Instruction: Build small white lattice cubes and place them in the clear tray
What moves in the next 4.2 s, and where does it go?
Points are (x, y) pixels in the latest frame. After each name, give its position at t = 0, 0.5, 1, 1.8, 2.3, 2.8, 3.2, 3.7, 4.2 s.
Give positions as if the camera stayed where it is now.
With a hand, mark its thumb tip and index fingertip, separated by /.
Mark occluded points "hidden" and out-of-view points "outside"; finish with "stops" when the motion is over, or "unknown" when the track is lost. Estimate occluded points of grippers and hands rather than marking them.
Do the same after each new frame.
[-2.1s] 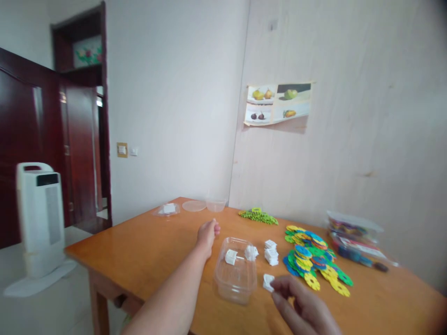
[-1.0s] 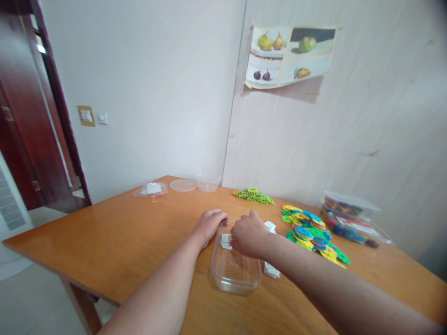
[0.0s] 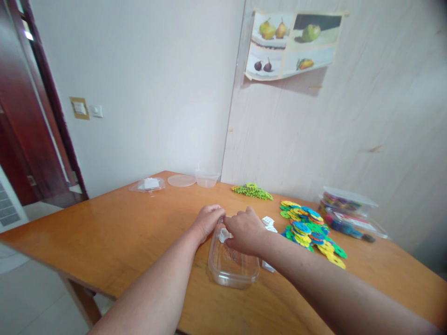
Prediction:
small white lattice piece: hidden hidden (269, 258) (271, 254) (268, 230) (244, 214) (234, 213) (231, 218) (227, 231)
left hand: (224, 214)/(222, 219) (224, 214)/(222, 219) (225, 213)/(222, 218) (225, 213)/(222, 218) (227, 209)/(225, 213) (230, 205)/(233, 211) (231, 208)/(233, 210) (227, 206)/(230, 210) (226, 208)/(228, 213)
right hand: (227, 240)/(231, 231) (227, 237)/(232, 229) (278, 248)/(273, 244) (281, 264)/(273, 254) (272, 239)/(268, 234) (247, 222)/(245, 212) (237, 220)/(235, 209) (237, 223)/(235, 215) (233, 234)/(231, 227)

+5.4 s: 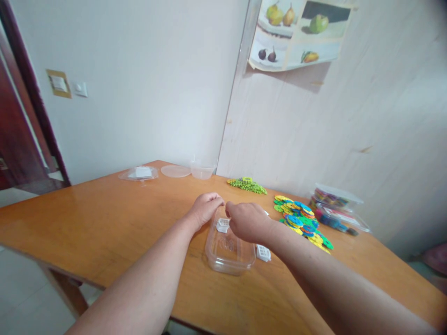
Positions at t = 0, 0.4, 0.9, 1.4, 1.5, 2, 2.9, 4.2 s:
small white lattice piece: (263, 251) (263, 251) (263, 251) (263, 251) (263, 251) (263, 251) (250, 212) (223, 221)
left hand: (223, 202)/(223, 207) (223, 203)/(222, 208) (222, 203)/(222, 208) (222, 203)/(223, 208) (222, 203)/(223, 208) (222, 203)/(223, 208) (226, 199)/(228, 203) (221, 192)/(222, 200)
right hand: (234, 221)/(229, 214) (231, 225)/(228, 219) (230, 224)/(228, 217) (226, 223)/(228, 221) (228, 220)/(229, 219) (267, 247)/(264, 239) (252, 216)/(253, 210) (231, 223)/(228, 218)

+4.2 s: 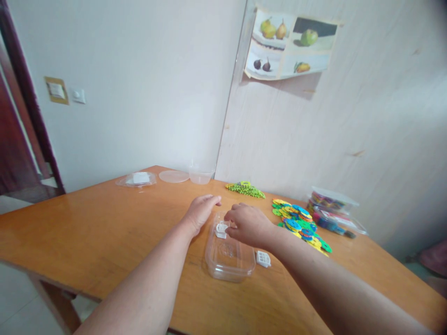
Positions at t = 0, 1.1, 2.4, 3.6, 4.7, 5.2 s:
small white lattice piece: (263, 258) (263, 258) (233, 244) (225, 244) (222, 227) (221, 227)
left hand: (219, 198)/(221, 205) (221, 199)/(221, 207) (226, 203)/(227, 208) (226, 205)/(225, 210) (221, 198)/(221, 204) (221, 201)/(223, 206)
right hand: (231, 228)/(227, 224) (264, 237)/(262, 240) (239, 229)/(235, 231) (232, 244)/(231, 241) (228, 226)/(225, 219) (226, 230)/(225, 223)

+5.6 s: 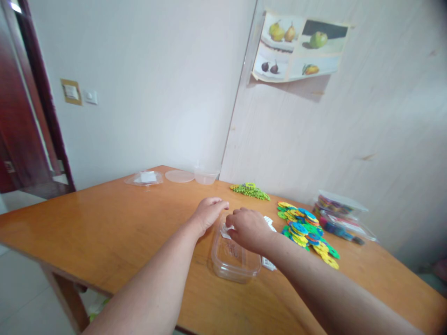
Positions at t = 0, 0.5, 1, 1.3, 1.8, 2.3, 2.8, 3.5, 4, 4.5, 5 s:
small white lattice piece: (268, 263) (268, 263) (268, 263) (268, 263) (270, 257) (273, 231) (245, 212) (230, 228) stops
left hand: (228, 205)/(229, 210) (228, 206)/(230, 211) (229, 207)/(230, 212) (231, 207)/(230, 213) (234, 208)/(231, 214) (241, 209)/(240, 212) (242, 209)/(241, 217) (226, 203)/(227, 209) (228, 206)/(229, 211) stops
right hand: (232, 230)/(230, 228) (233, 230)/(231, 229) (250, 224)/(247, 227) (271, 259)/(269, 250) (273, 266)/(270, 258) (270, 222)/(273, 228) (247, 212)/(249, 212) (235, 232)/(235, 224) (232, 233)/(232, 221) (235, 229)/(234, 230) (270, 251)/(269, 248)

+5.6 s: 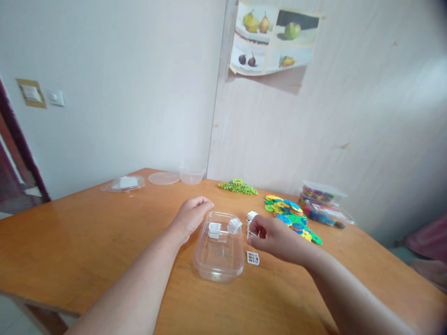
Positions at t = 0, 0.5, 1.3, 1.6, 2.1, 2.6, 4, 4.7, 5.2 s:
clear rectangular plastic tray: (220, 247) (220, 247) (220, 247) (220, 247) (220, 247) (220, 247) (229, 249) (214, 247) (214, 250)
small white lattice piece: (250, 232) (222, 208) (219, 206) (217, 207) (217, 210) (214, 226) hidden hidden hidden
stack of white lattice pieces: hidden hidden hidden hidden hidden hidden (229, 232) (225, 241) (225, 240)
left hand: (213, 205)/(214, 210) (220, 206)/(223, 211) (218, 203)/(220, 207) (215, 206)/(215, 201) (214, 206)/(213, 202) (213, 207)/(213, 206) (213, 205)/(213, 207) (211, 213)/(212, 212) (210, 214)/(213, 213)
right hand: (254, 241)/(253, 237) (225, 204)/(230, 207) (226, 208)/(222, 210) (222, 212)/(220, 214) (221, 217)/(223, 210) (219, 230)/(222, 225) (254, 244)/(257, 244) (234, 232)/(233, 231) (225, 250)/(221, 236)

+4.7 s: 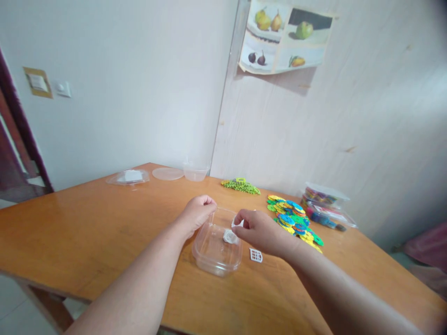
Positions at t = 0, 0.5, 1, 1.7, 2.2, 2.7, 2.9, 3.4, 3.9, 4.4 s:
small white lattice piece: hidden hidden hidden hidden (230, 238) (232, 224) (230, 216) (229, 213) (225, 205) (231, 230)
left hand: (215, 209)/(216, 208) (215, 210)/(217, 209) (215, 211)/(218, 210) (216, 211)/(218, 210) (216, 211)/(219, 210) (217, 208)/(220, 207) (220, 206)/(224, 205) (227, 214)/(227, 211) (231, 211)/(227, 209) (215, 207)/(218, 205)
right hand: (238, 229)/(237, 228) (230, 245)/(225, 232) (232, 232)/(230, 231) (233, 232)/(232, 233) (231, 231)/(233, 232) (232, 218)/(237, 222) (233, 208)/(240, 214) (234, 202)/(238, 209) (225, 206)/(228, 206) (231, 233)/(229, 225)

